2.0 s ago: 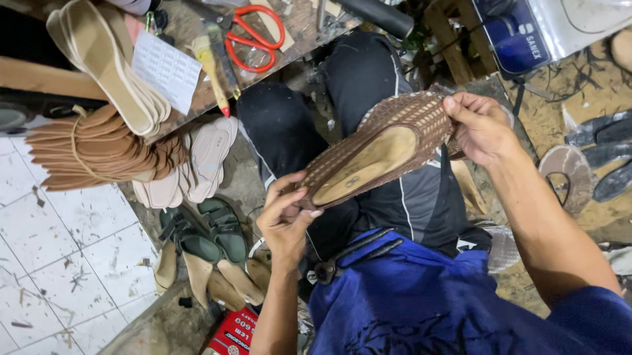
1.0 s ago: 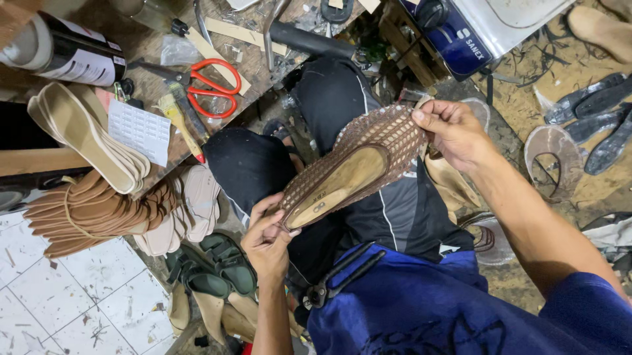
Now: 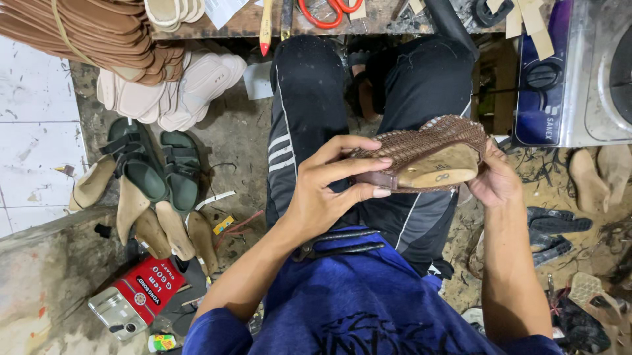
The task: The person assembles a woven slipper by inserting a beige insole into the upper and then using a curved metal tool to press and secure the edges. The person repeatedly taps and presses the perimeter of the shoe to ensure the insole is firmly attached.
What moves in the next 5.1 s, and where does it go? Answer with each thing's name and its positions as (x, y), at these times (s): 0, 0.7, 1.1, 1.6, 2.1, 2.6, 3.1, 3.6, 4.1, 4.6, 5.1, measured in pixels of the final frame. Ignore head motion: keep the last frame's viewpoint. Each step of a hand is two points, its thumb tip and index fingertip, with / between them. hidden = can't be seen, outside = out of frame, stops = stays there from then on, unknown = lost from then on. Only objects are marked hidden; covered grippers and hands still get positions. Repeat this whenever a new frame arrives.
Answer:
brown woven slipper on wooden last: (420, 160) (418, 157) (411, 153) (403, 146) (388, 164) (299, 45) (312, 38) (324, 71) (360, 111) (358, 97) (341, 78)
black metal lasting pincers: (336, 245) (336, 245) (336, 245) (336, 245) (336, 245) (315, 239) (397, 177) (421, 300) (426, 175) (412, 154) (370, 117)
left hand: (381, 194)/(386, 160) (360, 188)/(361, 151) (333, 165)/(337, 140) (415, 223)/(426, 183) (444, 199)/(480, 169) outside (322, 2)/outside (333, 51)/outside (363, 122)/(375, 77) (371, 116)/(382, 63) (342, 120)/(358, 24)
right hand: (482, 142)/(475, 138) (490, 144)/(479, 139) (490, 150)/(484, 153) (477, 152)/(476, 158) (496, 183)/(479, 180) (328, 252)/(333, 239) (395, 209)/(400, 193) (439, 282)/(394, 241) (407, 199)/(400, 172) (393, 172)/(420, 157) (357, 133)/(381, 123)

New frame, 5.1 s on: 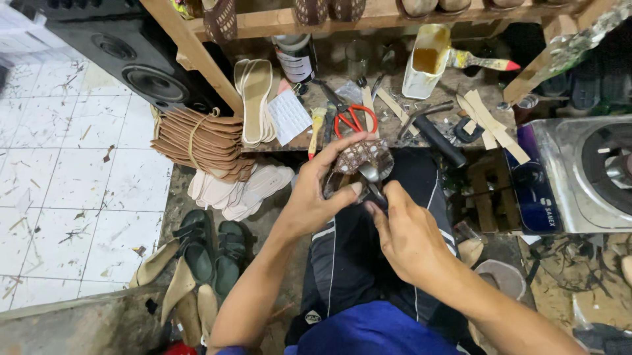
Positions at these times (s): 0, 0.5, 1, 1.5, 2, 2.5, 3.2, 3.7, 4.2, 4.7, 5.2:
brown woven slipper on wooden last: (357, 168) (362, 189) (377, 242) (376, 242) (374, 241) (374, 243) (414, 205) (353, 191) (355, 198) (382, 296) (383, 297)
black metal lasting pincers: (376, 189) (421, 213) (415, 209) (393, 200) (398, 206) (405, 237) (400, 331) stops
left hand: (359, 191)/(365, 141) (354, 170)/(346, 119) (385, 211)/(383, 179) (384, 217)/(386, 187) (383, 215)/(385, 185) (381, 221)/(383, 190) (353, 201)/(356, 175) (327, 182)/(342, 171) (332, 183)/(350, 176) (373, 329)/(356, 259) (351, 266)/(349, 271)
right hand: (371, 205)/(388, 199) (410, 224)/(410, 225) (417, 226)/(418, 233) (398, 224)/(403, 223) (412, 225)/(411, 213) (414, 251)/(421, 267) (454, 254)/(443, 228) (415, 249)/(415, 222) (407, 248)/(404, 233) (418, 265)/(417, 257) (420, 270)/(426, 270)

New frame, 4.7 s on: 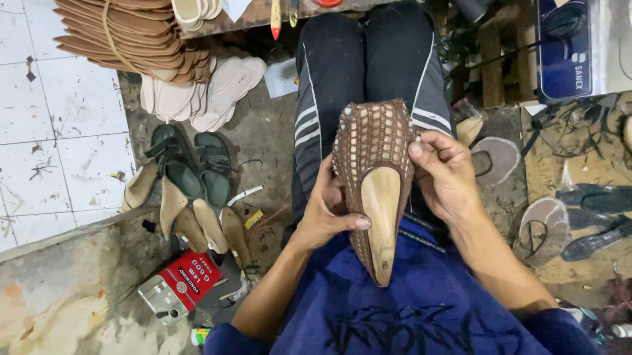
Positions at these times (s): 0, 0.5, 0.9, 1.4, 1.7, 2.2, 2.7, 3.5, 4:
brown woven slipper on wooden last: (376, 187) (378, 188) (376, 192) (375, 184) (372, 146) (373, 150) (388, 269) (390, 269) (386, 174)
left hand: (367, 223)/(345, 150) (339, 160)/(338, 165) (335, 160)/(333, 170) (336, 145)/(334, 156) (333, 113)/(332, 127) (335, 119)/(330, 133) (342, 312)/(344, 311) (344, 295)/(337, 300) (359, 150)/(362, 149)
right hand: (418, 147)/(417, 139) (420, 153)/(427, 153) (418, 152)/(426, 155) (416, 135)/(422, 139) (411, 103)/(417, 108) (410, 109)/(416, 111) (447, 331)/(445, 326) (433, 329)/(372, 282) (450, 121)/(430, 68)

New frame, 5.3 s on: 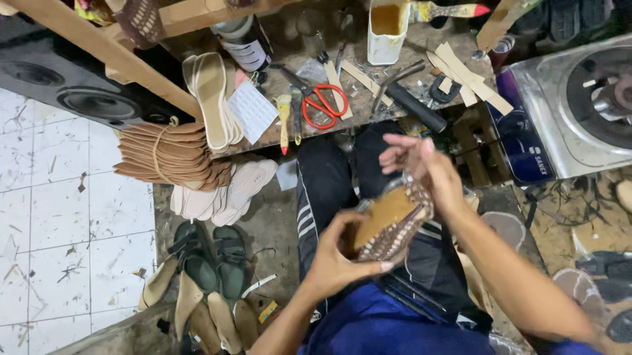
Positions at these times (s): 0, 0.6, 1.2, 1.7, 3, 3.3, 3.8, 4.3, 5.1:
brown woven slipper on wooden last: (389, 221) (349, 156) (354, 169) (347, 166) (319, 165) (318, 174) (366, 177) (349, 200) (313, 178)
black metal lasting pincers: (407, 296) (407, 296) (407, 296) (407, 296) (407, 296) (407, 296) (407, 296) (407, 296) (378, 280)
black-handled hammer with curved head: (412, 104) (437, 140) (444, 186) (410, 158) (418, 106) stops
left hand: (387, 269)/(368, 221) (351, 185)/(348, 150) (354, 190)/(360, 162) (351, 188)/(356, 157) (280, 160)/(320, 134) (282, 169)/(322, 144) (329, 199)/(306, 166) (314, 174)/(318, 153) (307, 161)/(294, 140)
right hand: (429, 144)/(389, 139) (424, 165)/(432, 157) (421, 196)/(421, 183) (395, 172)/(406, 173) (382, 189)/(380, 175) (384, 185)/(380, 174) (435, 194)/(407, 171) (415, 212)/(389, 212) (387, 290)/(386, 269)

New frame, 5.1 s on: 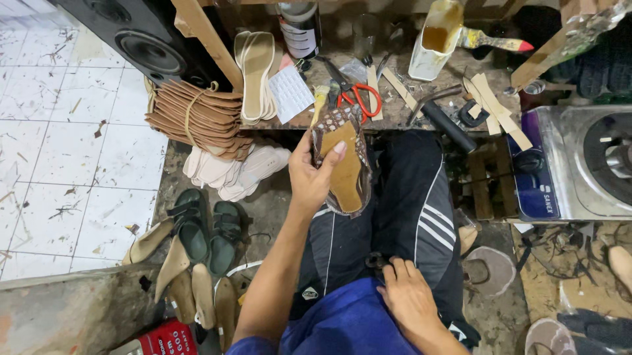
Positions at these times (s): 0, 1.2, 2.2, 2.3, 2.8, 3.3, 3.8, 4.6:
brown woven slipper on wooden last: (342, 163) (427, 167) (426, 174) (425, 171) (414, 172) (417, 170) (420, 172) (423, 178)
black metal lasting pincers: (382, 268) (488, 170) (471, 227) (454, 208) (448, 187) (443, 187) (450, 182) (449, 181)
left hand: (341, 146)/(333, 124) (433, 174)/(444, 143) (431, 192)/(450, 152) (432, 188)/(448, 148) (424, 179)/(451, 140) (428, 168)/(441, 141) (433, 166)/(445, 142) (442, 162)/(452, 146)
right hand: (379, 291)/(383, 271) (449, 176)/(472, 167) (465, 212)/(458, 220) (452, 204)/(440, 214) (445, 211)/(454, 203) (452, 201)/(461, 193) (460, 200)/(467, 192) (449, 197)/(466, 190)

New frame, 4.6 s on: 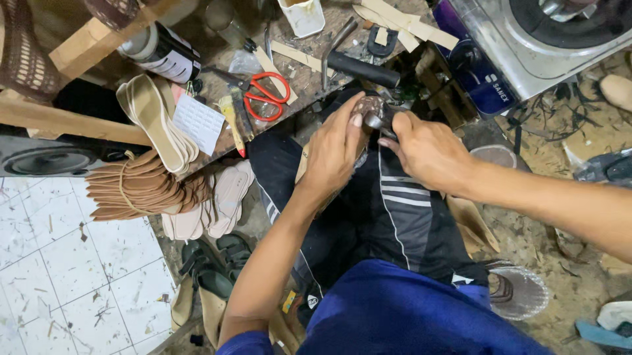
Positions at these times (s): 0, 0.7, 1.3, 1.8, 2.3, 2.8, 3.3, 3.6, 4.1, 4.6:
brown woven slipper on wooden last: (348, 143) (344, 160) (339, 166) (325, 172) (323, 196) (336, 200) (338, 199) stops
black metal lasting pincers: (386, 121) (379, 128) (378, 134) (389, 266) stops
black-handled hammer with curved head: (358, 68) (358, 68) (358, 68) (358, 68) (353, 68) (351, 163) (385, 162) (379, 152) (357, 193) (364, 179)
left hand: (355, 118)/(358, 95) (352, 120)/(358, 100) (347, 122)/(354, 104) (298, 123)/(314, 108) (319, 170)/(314, 143) (329, 162)/(321, 137) (329, 164)/(319, 136) (319, 162)/(318, 134) (270, 145)/(325, 130) (271, 147)/(325, 133)
right hand: (386, 145)/(399, 128) (384, 152)/(397, 141) (375, 152)/(383, 150) (375, 133)/(371, 137) (362, 85)/(359, 59) (353, 185)/(359, 173) (360, 174)/(361, 176) (366, 177)/(366, 159) (372, 211)/(375, 183) (346, 189)/(344, 170)

